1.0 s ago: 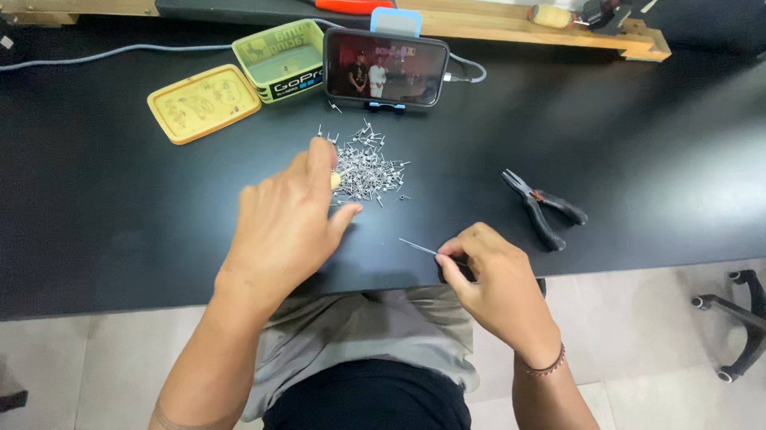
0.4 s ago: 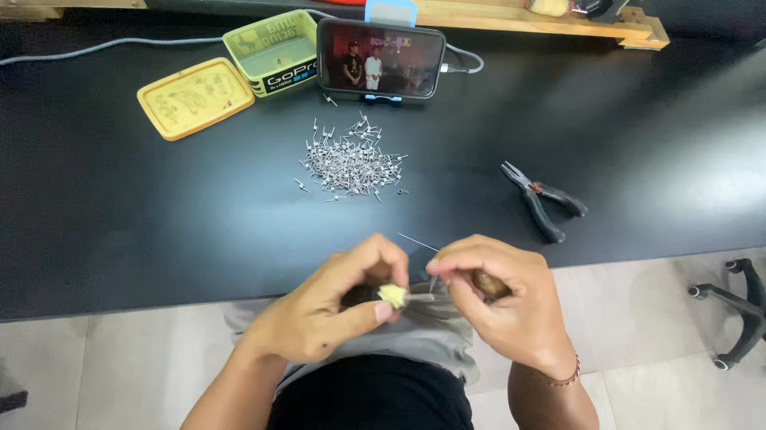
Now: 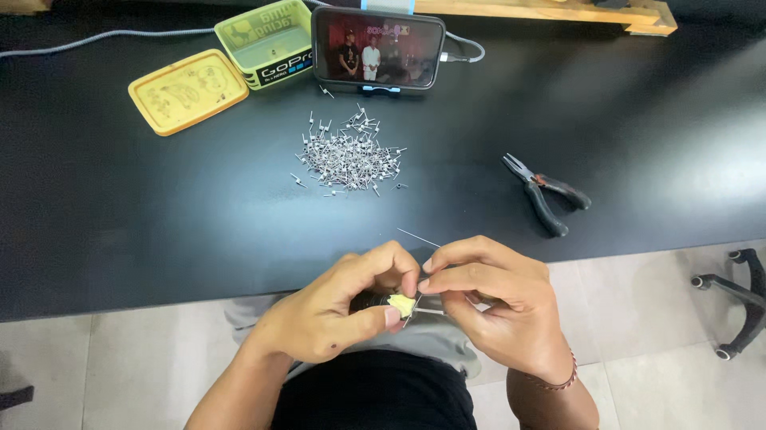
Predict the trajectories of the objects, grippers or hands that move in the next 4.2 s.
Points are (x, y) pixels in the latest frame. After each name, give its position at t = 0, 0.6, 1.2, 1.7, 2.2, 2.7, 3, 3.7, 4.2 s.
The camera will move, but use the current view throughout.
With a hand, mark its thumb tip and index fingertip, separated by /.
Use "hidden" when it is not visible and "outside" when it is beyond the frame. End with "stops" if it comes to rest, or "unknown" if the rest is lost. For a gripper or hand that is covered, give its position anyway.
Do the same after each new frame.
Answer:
yellow-tipped tool with metal rod: (401, 305) (383, 258) (392, 259) (407, 267) (406, 261) (404, 256) (395, 251) (327, 170) (346, 262)
rounded yellow wire-winding tool: (481, 296) (468, 279) (425, 252) (436, 261) (433, 255) (428, 249) (426, 245) (457, 269) (479, 286)
thin metal wire: (412, 311) (405, 261) (409, 249) (413, 240) (411, 242) (409, 243) (408, 244) hidden hidden
thin metal wire: (419, 238) (419, 238) (419, 238) (419, 238) (419, 238) (419, 238) (419, 238) (419, 238) (423, 267)
left hand: (400, 311)/(404, 300) (387, 270)/(399, 254) (399, 270)/(406, 255) (405, 275)/(432, 249) (402, 267)/(432, 241) (397, 264)/(425, 236) (396, 253)/(390, 246) (350, 204)/(308, 152) (354, 276)/(347, 254)
right hand: (448, 279)/(426, 293) (437, 284)/(415, 261) (442, 261)/(436, 247) (450, 230)/(446, 280) (449, 226)/(456, 269) (442, 227)/(423, 229) (436, 236)/(445, 254) (441, 257)/(434, 237) (439, 271)/(438, 278)

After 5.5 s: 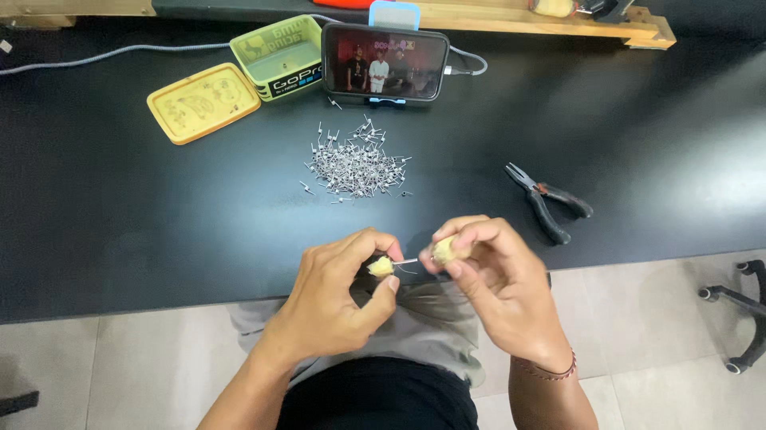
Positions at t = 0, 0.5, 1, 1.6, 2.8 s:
yellow-tipped tool with metal rod: (381, 268) (393, 265) (406, 277) (397, 262) (374, 226)
rounded yellow wire-winding tool: (446, 251) (423, 260) (433, 270) (424, 257) (452, 242)
thin metal wire: (403, 270) (408, 258) (413, 247) (406, 271) hidden
left hand: (393, 280)/(396, 264) (400, 275)/(402, 265) (404, 283)/(429, 259) (396, 270)/(410, 255) (375, 240)/(374, 213)
right hand: (451, 265)/(455, 253) (439, 264)/(431, 253) (447, 241)/(474, 284) (424, 276)/(435, 254) (458, 246)/(458, 235)

